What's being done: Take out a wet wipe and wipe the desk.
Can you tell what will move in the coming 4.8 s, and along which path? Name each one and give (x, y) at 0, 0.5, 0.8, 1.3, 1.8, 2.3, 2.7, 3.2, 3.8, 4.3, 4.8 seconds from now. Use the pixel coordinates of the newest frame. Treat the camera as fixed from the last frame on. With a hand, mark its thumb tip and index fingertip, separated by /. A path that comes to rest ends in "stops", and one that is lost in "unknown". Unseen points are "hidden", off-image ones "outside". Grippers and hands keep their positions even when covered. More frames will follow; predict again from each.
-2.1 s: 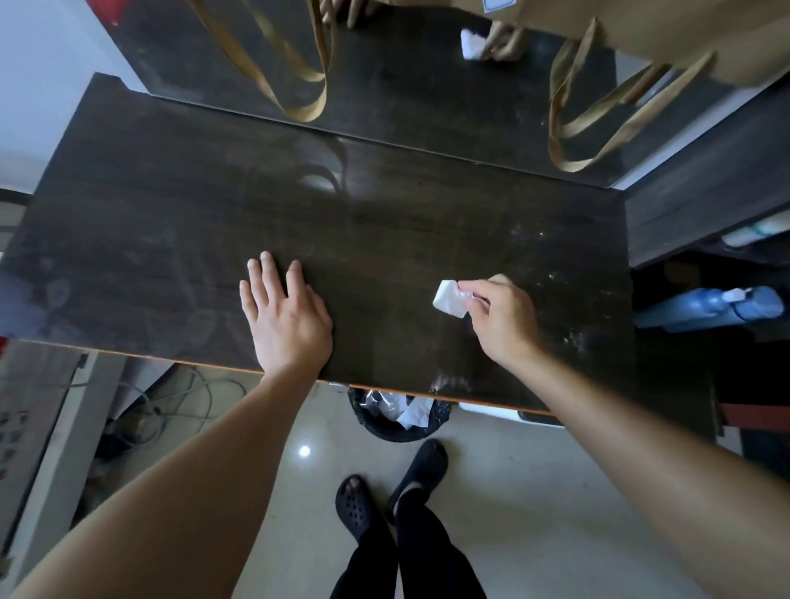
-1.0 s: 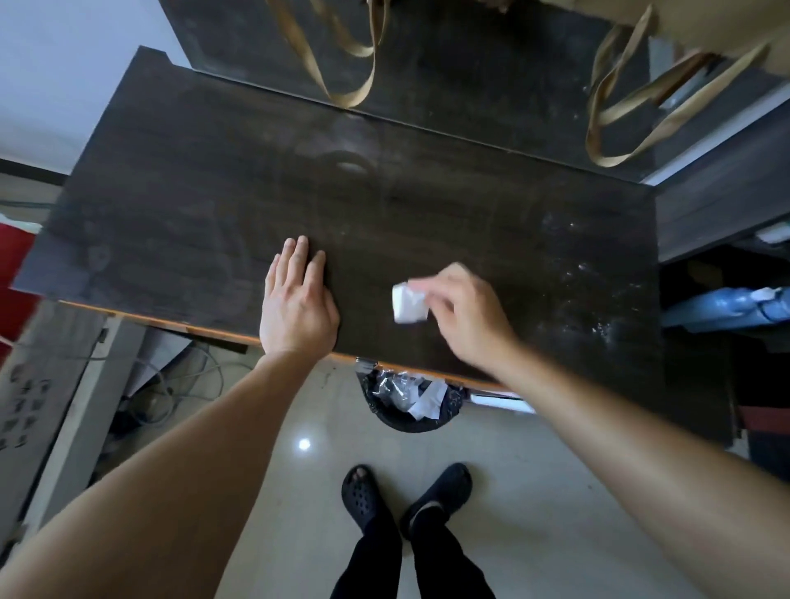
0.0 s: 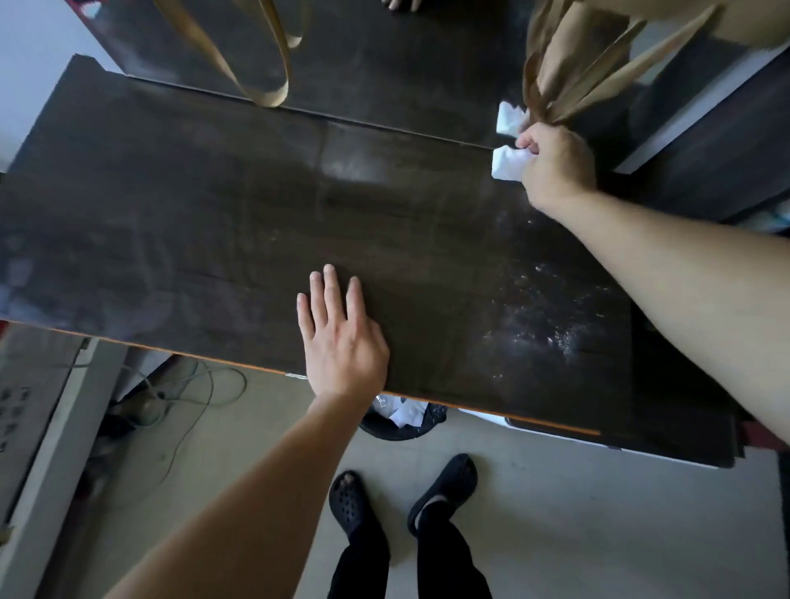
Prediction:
white wet wipe: (510, 163) (485, 286) (469, 184) (532, 195) (485, 292) (530, 311) (547, 220) (576, 197) (606, 343) (564, 313) (575, 227)
left hand: (360, 322)/(349, 288) (360, 316)/(347, 284) (359, 315)/(346, 283) (359, 314)/(347, 282) (360, 316)/(347, 283) (388, 319)/(368, 292) (392, 318)/(376, 292) stops
right hand: (528, 153)/(521, 145) (510, 271)/(489, 270) (493, 181)/(482, 175) (554, 193)/(537, 187) (515, 295)/(490, 278) (561, 306)/(528, 292) (575, 225)/(555, 211) (606, 194)/(594, 171) (608, 333)/(605, 326) (601, 321)/(572, 309) (606, 232)/(587, 223)

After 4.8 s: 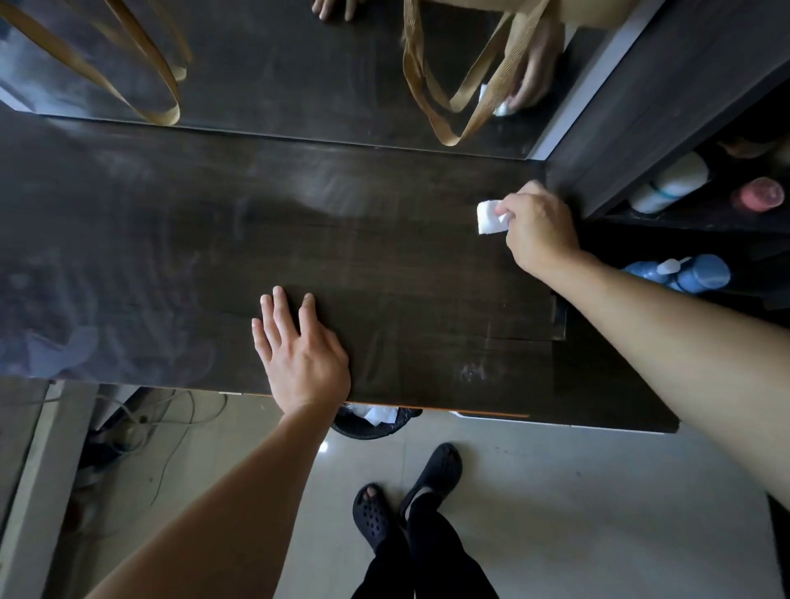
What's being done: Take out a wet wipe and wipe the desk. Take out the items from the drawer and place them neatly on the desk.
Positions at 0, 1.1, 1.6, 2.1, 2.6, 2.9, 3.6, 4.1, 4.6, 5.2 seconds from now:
white wet wipe: (492, 217) (499, 260) (476, 230) (501, 230) (532, 341) (455, 380) (431, 388) (454, 366) (346, 463) (374, 409)
left hand: (316, 328)/(302, 301) (315, 327)/(302, 300) (313, 328)/(302, 303) (314, 326)/(301, 302) (315, 330)/(302, 303) (316, 330)/(308, 304) (144, 383)/(171, 345) (108, 420)/(127, 374) (169, 530)/(187, 505) (293, 486)/(303, 474)
right hand: (520, 220)/(503, 212) (530, 289)/(509, 265) (510, 242)/(481, 223) (533, 222)/(526, 220) (571, 344)/(546, 331) (483, 394)/(461, 378) (426, 415)/(419, 393) (429, 398)/(433, 392) (323, 501)/(336, 511) (389, 434)/(390, 418)

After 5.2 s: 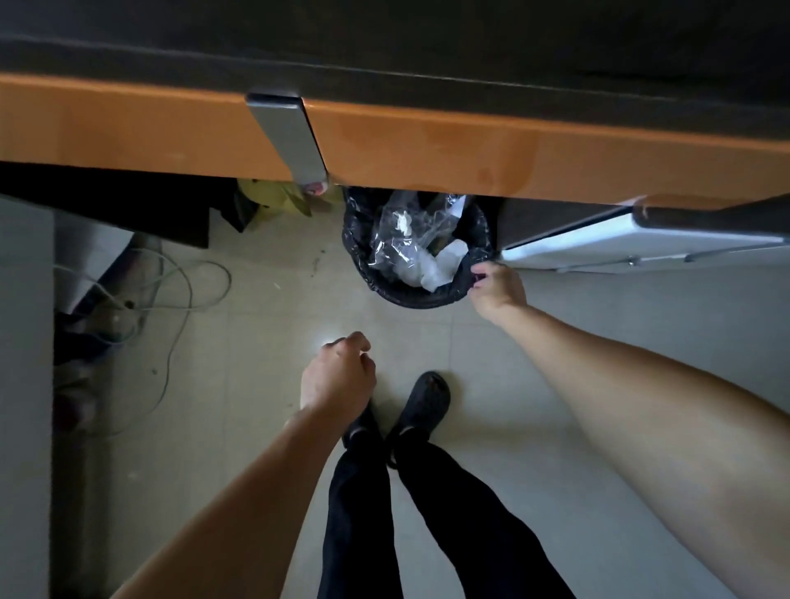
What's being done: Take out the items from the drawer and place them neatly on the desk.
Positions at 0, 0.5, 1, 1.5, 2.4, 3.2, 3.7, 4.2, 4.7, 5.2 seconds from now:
left hand: (358, 353)/(366, 340) (447, 308)/(454, 297) outside outside outside unknown
right hand: (475, 290)/(470, 271) (604, 317)/(601, 295) outside outside outside unknown

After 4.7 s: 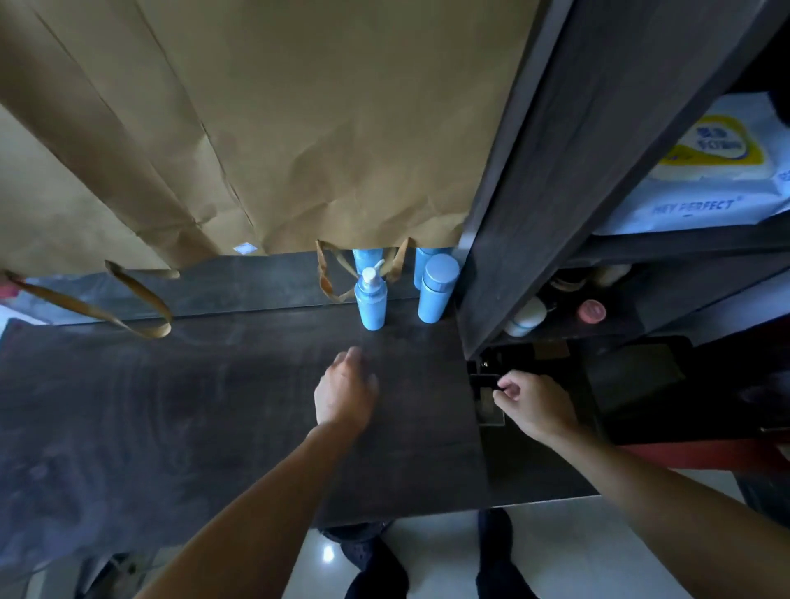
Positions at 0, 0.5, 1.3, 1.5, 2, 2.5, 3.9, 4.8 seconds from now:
clear flat plastic case: (490, 405) (490, 405) (496, 402) (506, 405) (448, 403) (285, 393) (276, 334) (276, 334)
small black glass bottle: hidden (517, 359) (528, 379) (541, 376) (529, 387) (375, 374) (326, 323) (326, 323)
left hand: (370, 374)/(364, 366) (506, 430)/(499, 423) (511, 431)/(480, 400) (529, 433)/(482, 403) (476, 432)/(423, 401) (312, 415)/(265, 394) (301, 371)/(295, 363) (502, 377)/(489, 355)
right hand: (495, 394)/(497, 389) (532, 378)/(525, 350) (529, 394)/(519, 364) (535, 401)/(530, 364) (526, 416)/(519, 373) (377, 397)/(366, 351) (378, 377)/(362, 353) (543, 384)/(538, 353)

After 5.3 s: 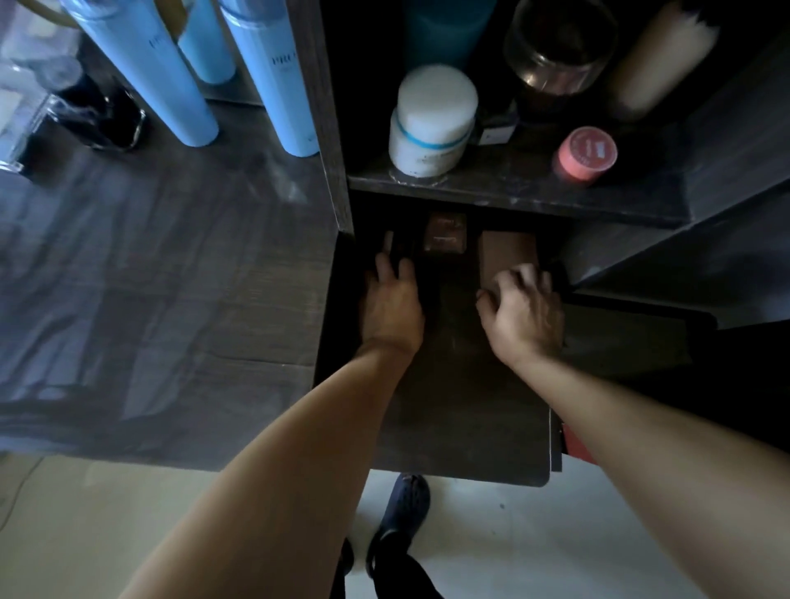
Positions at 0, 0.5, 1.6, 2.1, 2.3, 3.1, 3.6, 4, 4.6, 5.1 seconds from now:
pink makeup palette: (507, 261) (498, 286) (107, 281) outside outside outside outside stops
bunch of slim cosmetic tubes: (388, 247) (398, 291) outside outside outside outside outside outside stops
white jar with blue band: (433, 121) (433, 121) (433, 121) (433, 121) (433, 121) (433, 121) (433, 121) (433, 121) (433, 121) (444, 103)
left hand: (406, 300)/(401, 254) (399, 302)/(398, 276) outside outside outside outside outside outside (318, 285)/(319, 260) (449, 162)/(451, 78)
right hand: (482, 292)/(496, 280) (471, 325)/(505, 281) (63, 406)/(128, 216) outside outside outside outside (24, 185)/(49, 173) (474, 304)/(502, 295) (557, 183)/(582, 136)

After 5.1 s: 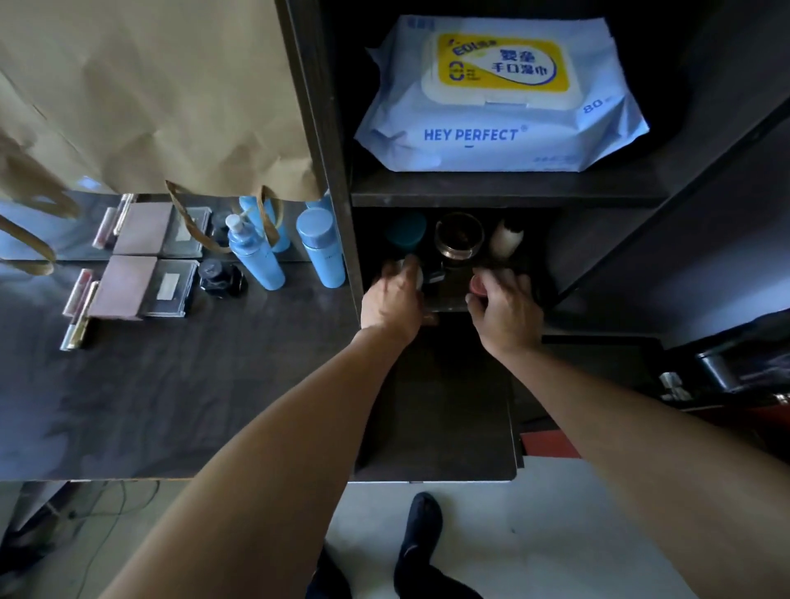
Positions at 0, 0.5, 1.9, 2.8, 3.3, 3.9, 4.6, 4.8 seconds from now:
white jar with blue band: (409, 274) (313, 364) outside outside stops
small round pink jar: (478, 284) (431, 356) (45, 287) (55, 284) stops
small square pinkish-brown compact: (421, 320) (421, 320) (421, 320) (421, 320) (421, 320) (427, 314) (403, 362) (387, 389)
left hand: (415, 296)/(411, 258) (319, 380)/(310, 346) outside (179, 347)/(172, 344) (396, 390)/(395, 378) (439, 320)/(430, 303) (404, 358)/(394, 354) (381, 371)/(374, 372)
right hand: (470, 298)/(478, 274) (414, 374)/(425, 352) (32, 293)/(38, 288) (254, 340)/(264, 339) (451, 376)/(453, 362) (458, 371)/(467, 350) (456, 357)/(466, 361) (435, 304)/(447, 283)

